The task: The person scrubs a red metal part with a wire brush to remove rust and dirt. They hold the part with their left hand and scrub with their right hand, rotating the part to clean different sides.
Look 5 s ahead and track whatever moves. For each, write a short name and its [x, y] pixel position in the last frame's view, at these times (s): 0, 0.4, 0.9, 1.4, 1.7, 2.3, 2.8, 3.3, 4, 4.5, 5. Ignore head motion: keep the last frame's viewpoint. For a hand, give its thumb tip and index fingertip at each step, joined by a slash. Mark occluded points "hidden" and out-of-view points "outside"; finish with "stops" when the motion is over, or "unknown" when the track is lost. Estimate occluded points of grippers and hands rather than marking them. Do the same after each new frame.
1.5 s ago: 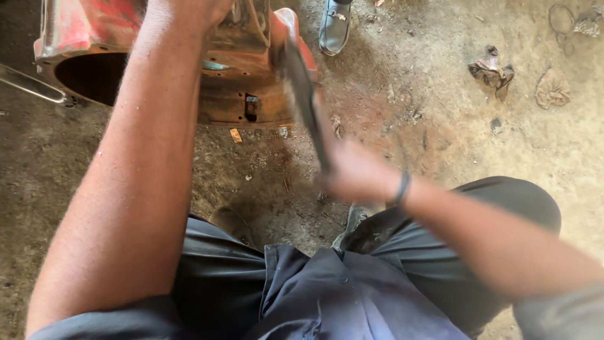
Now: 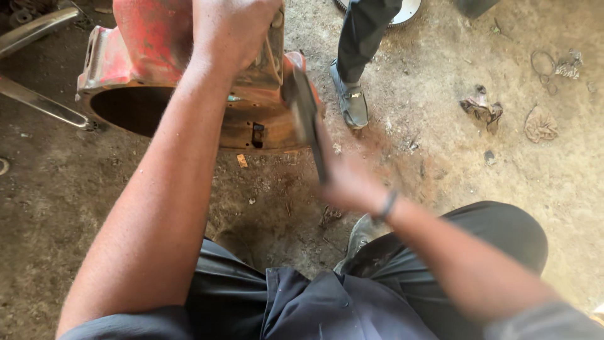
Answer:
rusty red metal housing: [203, 64] [204, 59] [203, 57] [196, 62] [204, 60] [204, 51] [201, 43] [202, 41] [207, 46] [209, 41] [211, 41]
black-handled wire brush: [309, 123] [304, 76] [303, 80] [298, 76] [303, 82] [299, 65] [299, 59] [301, 59] [318, 94] [313, 62] [307, 46]
left hand: outside/[262, 2] outside/[264, 6] outside/[272, 6] outside/[256, 3] outside/[264, 7] outside outside outside outside outside outside
right hand: [321, 177]/[324, 117] [311, 126]/[325, 63] [309, 121]/[319, 64] [297, 126]/[320, 65] [306, 124]/[314, 60] [292, 103]/[318, 62] [296, 116]/[317, 61] [297, 96]/[317, 47] [343, 148]/[336, 81] [335, 102]/[325, 48] [337, 75]/[317, 53]

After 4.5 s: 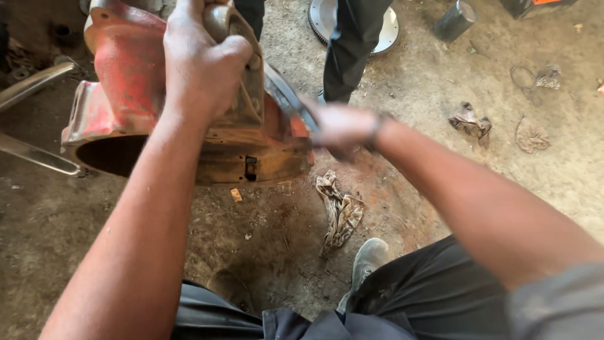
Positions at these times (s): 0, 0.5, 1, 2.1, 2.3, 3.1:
rusty red metal housing: [185, 97] [187, 97] [183, 97] [173, 94] [176, 94] [192, 101]
black-handled wire brush: [293, 102] [285, 89] [280, 80] [290, 110] [292, 176] [292, 130]
left hand: [234, 41]/[227, 5] [234, 43]/outside [236, 38]/[229, 0] [229, 30]/[227, 31] [231, 34]/[225, 35] outside
right hand: [318, 138]/[304, 88] [317, 112]/[296, 93] [314, 98]/[287, 83] [312, 161]/[306, 99] [309, 222]/[309, 157] [329, 177]/[304, 124]

